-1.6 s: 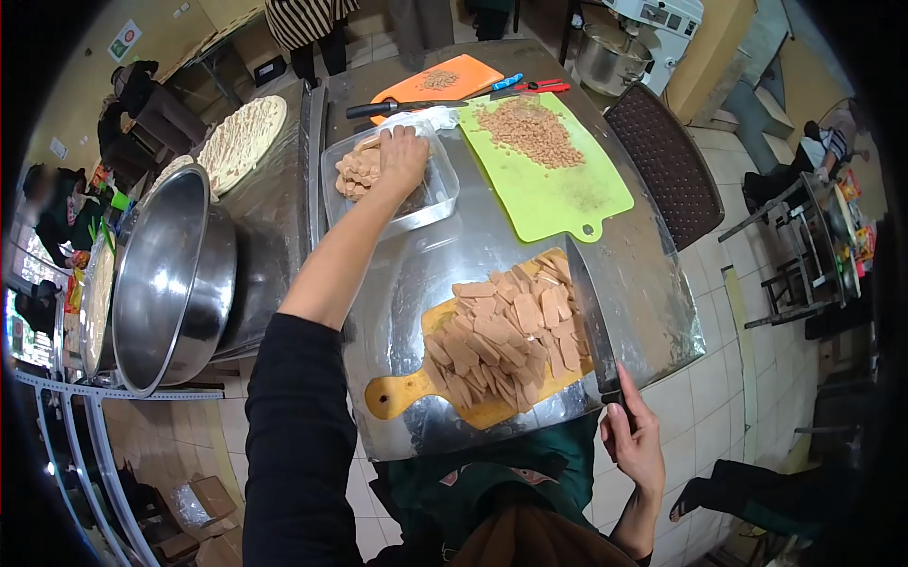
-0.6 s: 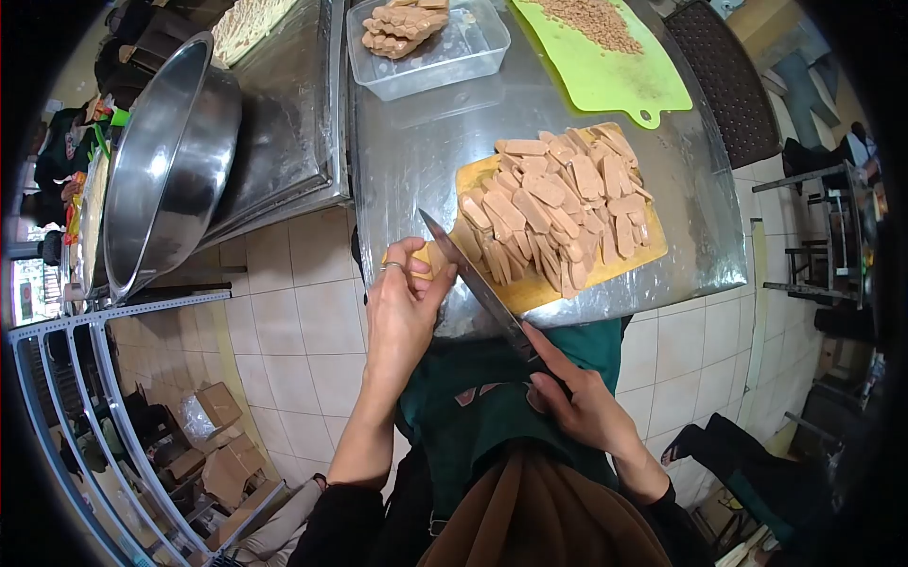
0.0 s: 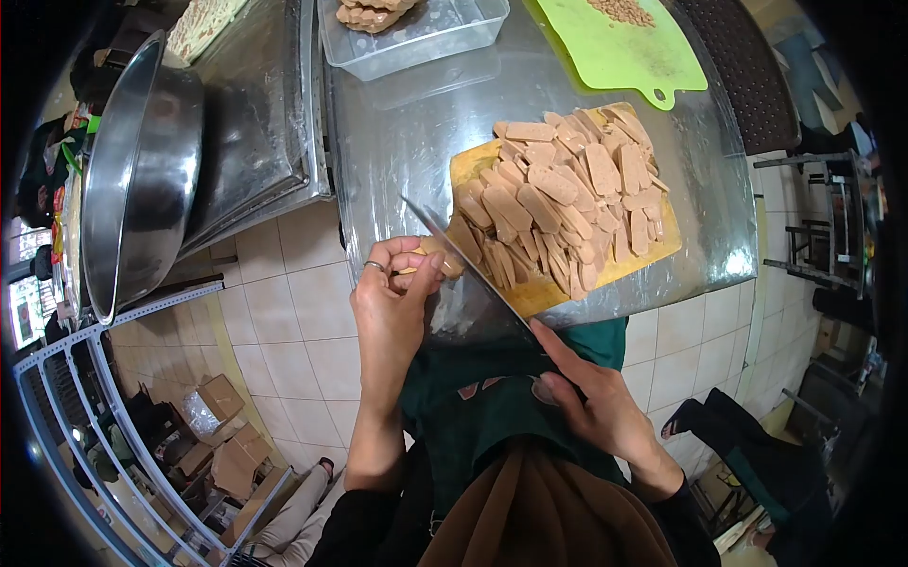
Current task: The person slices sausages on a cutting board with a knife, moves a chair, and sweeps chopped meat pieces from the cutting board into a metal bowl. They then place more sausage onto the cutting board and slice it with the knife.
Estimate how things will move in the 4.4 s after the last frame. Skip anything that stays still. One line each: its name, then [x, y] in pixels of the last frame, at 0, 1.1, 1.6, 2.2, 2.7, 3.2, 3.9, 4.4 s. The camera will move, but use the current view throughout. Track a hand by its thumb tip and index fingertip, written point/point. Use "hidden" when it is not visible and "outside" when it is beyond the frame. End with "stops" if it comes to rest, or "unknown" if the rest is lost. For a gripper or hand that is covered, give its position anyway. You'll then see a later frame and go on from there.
large black-handled kitchen knife: [485, 288] [464, 295] [453, 273] [470, 300] [464, 257] [482, 259] [476, 288] [454, 278]
piece of sausage: [440, 259] [444, 261] [443, 259] [431, 264] [422, 267] [430, 267] [441, 266] [438, 263]
left hand: [434, 255]/[419, 243] [436, 260]/[421, 248] [437, 256]/[425, 246] [411, 257]/[405, 246] [421, 255]/[411, 243] [430, 258]/[420, 246] stops
right hand: [548, 380]/[541, 320] [528, 368]/[512, 304] [522, 353]/[509, 292] [523, 365]/[504, 305] [520, 345]/[514, 287] [536, 354]/[529, 288] [540, 382]/[525, 316] [517, 361]/[498, 294]

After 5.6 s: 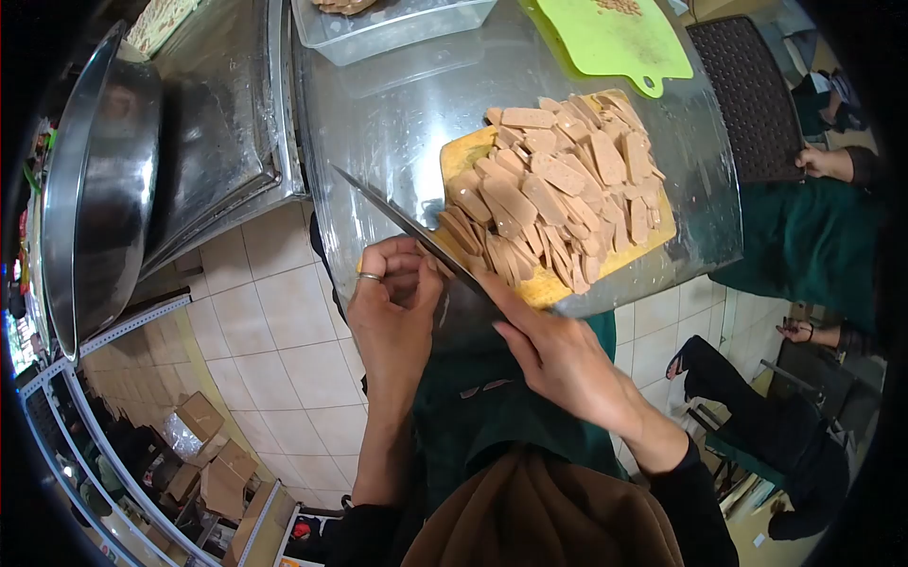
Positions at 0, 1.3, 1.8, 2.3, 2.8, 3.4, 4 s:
large black-handled kitchen knife: [433, 248] [706, 173] [689, 180] stops
brown plastic chair: [748, 102] [748, 102] [748, 102] [748, 102] [748, 102] [748, 102] [764, 126]
left hand: [431, 261]/[417, 247] [341, 240]/[320, 214] [338, 236]/[338, 204] [334, 239]/[330, 206] [355, 220]/[342, 197] [349, 205]/[332, 195] [356, 202]/[329, 187]
right hand: [507, 332]/[489, 273] [707, 221]/[730, 188] [727, 188]/[737, 164] [728, 179]/[729, 153] [733, 180]/[734, 156] [791, 174]/[806, 158] [807, 173]/[808, 172]

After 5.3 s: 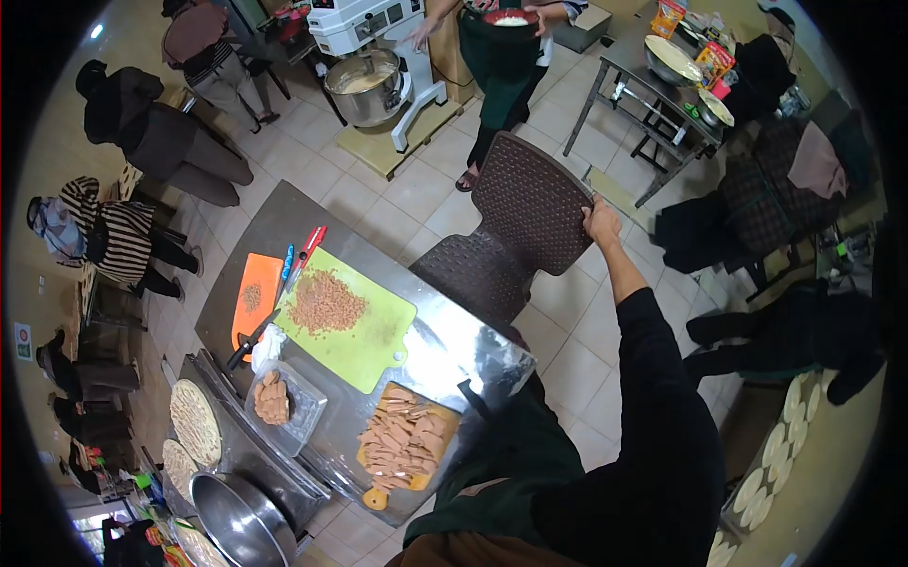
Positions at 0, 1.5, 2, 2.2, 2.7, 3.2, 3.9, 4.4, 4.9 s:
brown plastic chair: [514, 234] [503, 181] [506, 182] [506, 182] [506, 182] [494, 169] [478, 184] hidden hidden
left hand: [402, 508]/[396, 510] [511, 476]/[513, 476] [541, 438]/[541, 436] [544, 441]/[546, 440] [571, 427]/[570, 424] [548, 404]/[547, 401] [534, 390]/[544, 383] [561, 378]/[570, 377] [538, 387]/[548, 394]
right hand: [585, 209]/[595, 202] [580, 131]/[567, 104] [574, 129]/[566, 104] [572, 134]/[562, 117] [584, 138]/[570, 133] [481, 209]/[459, 203] [428, 247]/[419, 242] [433, 245]/[426, 242] [425, 240]/[422, 240]

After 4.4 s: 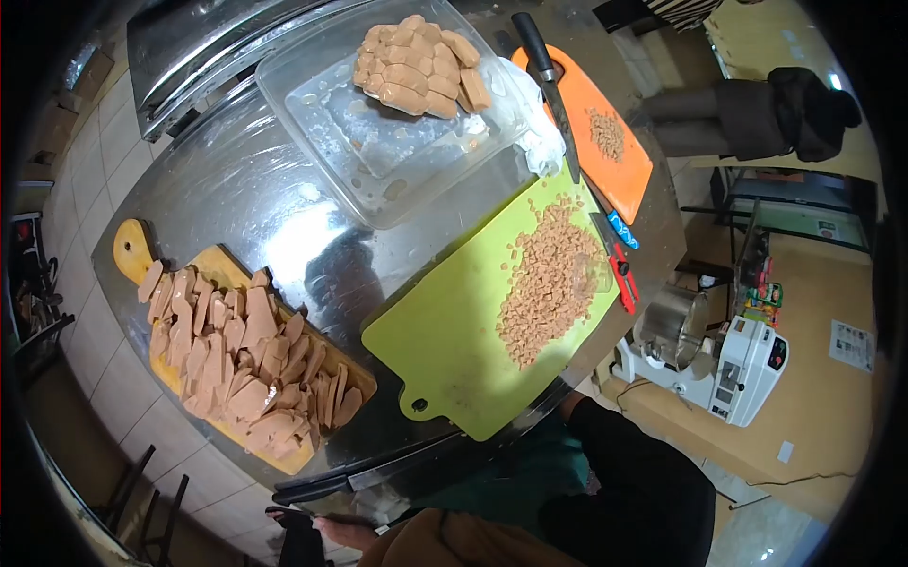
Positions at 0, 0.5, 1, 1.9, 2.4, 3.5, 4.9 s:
orange cutting board: [599, 135] [599, 135] [599, 135] [599, 135] [599, 135] [587, 135] [627, 143]
green cutting board: [494, 305] [494, 305] [494, 305] [479, 274] [469, 283] stops
small black-handled knife: [550, 88] [550, 88] [550, 88] [550, 88] [550, 88] [520, 108] hidden
small heap of chopped sausage: [606, 135] [606, 135] [606, 135] [606, 135] [606, 135] [606, 135] [655, 151]
left hand: [320, 519]/[316, 514] [317, 511]/[302, 507] [399, 548]/[373, 547] [512, 419]/[492, 403] [559, 387]/[534, 349] [552, 53]/[555, 45] [636, 87]/[614, 71]
right hand: [510, 380]/[514, 365] [516, 364]/[514, 353] [614, 419]/[597, 416] [508, 332]/[499, 307] [599, 273]/[579, 262] [648, 168]/[652, 152] [688, 172]/[685, 156]

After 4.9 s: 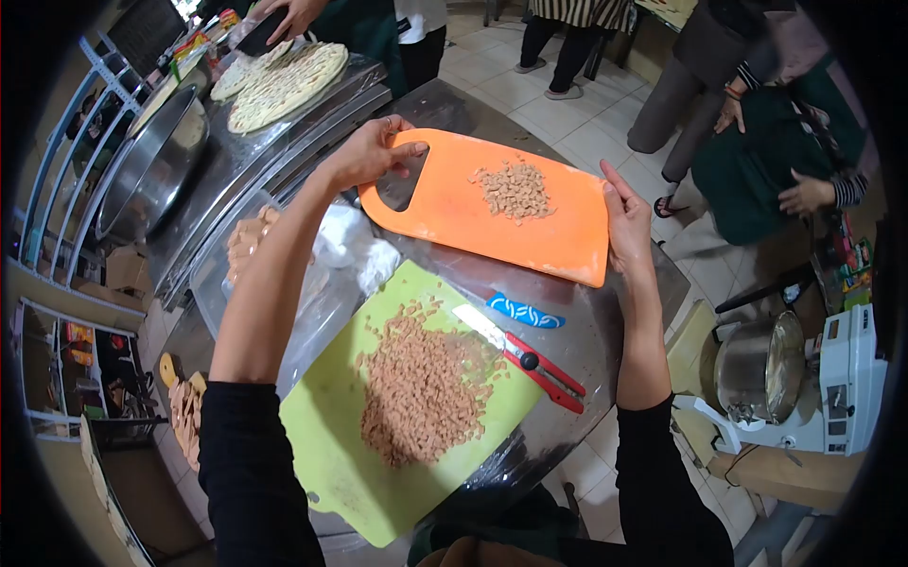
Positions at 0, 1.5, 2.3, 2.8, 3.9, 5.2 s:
orange cutting board: [494, 203] [302, 456] [258, 479] [268, 483] [218, 521] outside
green cutting board: [404, 401] [404, 401] [404, 401] [404, 401] [396, 392] [387, 411]
small heap of chopped sausage: [514, 191] [401, 492] [391, 481] [391, 481] hidden hidden
left hand: [429, 146]/[417, 144] [228, 478]/[225, 464] [199, 504]/[197, 495] [204, 510]/[202, 503] outside outside
right hand: [605, 182]/[600, 164] [288, 436]/[284, 430] [321, 432]/[315, 418] [340, 436]/[309, 431] [379, 546]/[346, 521] [350, 476]/[349, 469]

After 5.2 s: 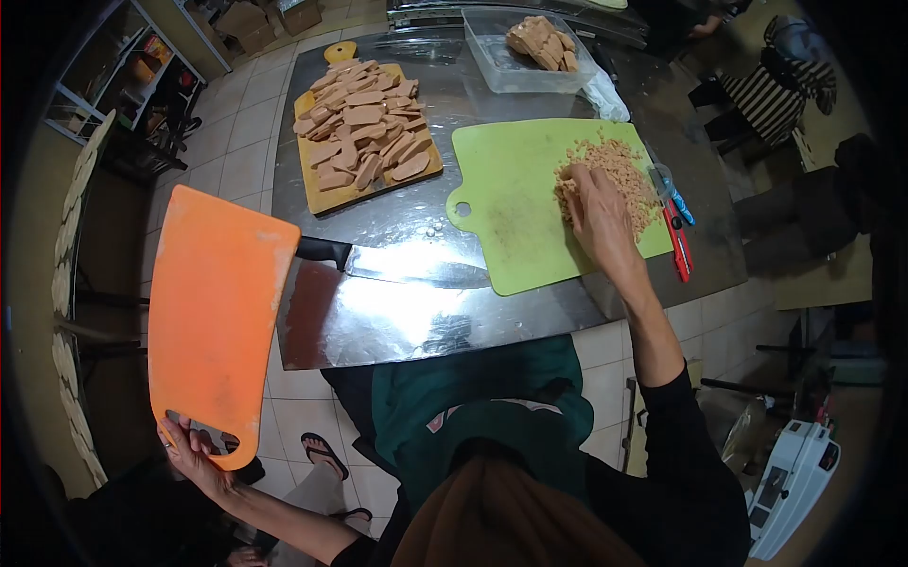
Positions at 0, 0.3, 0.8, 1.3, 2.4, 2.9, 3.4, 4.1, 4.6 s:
large black-handled kitchen knife: [380, 264] [380, 264] [348, 251] [471, 93] [425, 238] [426, 271] stops
orange cutting board: [220, 315] [241, 321] [208, 351] [252, 331] [346, 283] [391, 275] [393, 280] [395, 287] [395, 287]
small clear plastic cup: [658, 181] [658, 181] [658, 181] [658, 181] [658, 181] hidden hidden [717, 219] [734, 231]
left hand: [161, 420]/[165, 409] [172, 421]/[177, 410] [170, 448]/[190, 443] [186, 422]/[196, 410] [266, 289]/[268, 286] [365, 242]/[363, 207] unknown
right hand: [564, 194]/[567, 188] [413, 253]/[410, 225] [330, 255]/[332, 230] [467, 50]/[459, 23] [389, 254]/[353, 228] [644, 229]/[647, 198] unknown

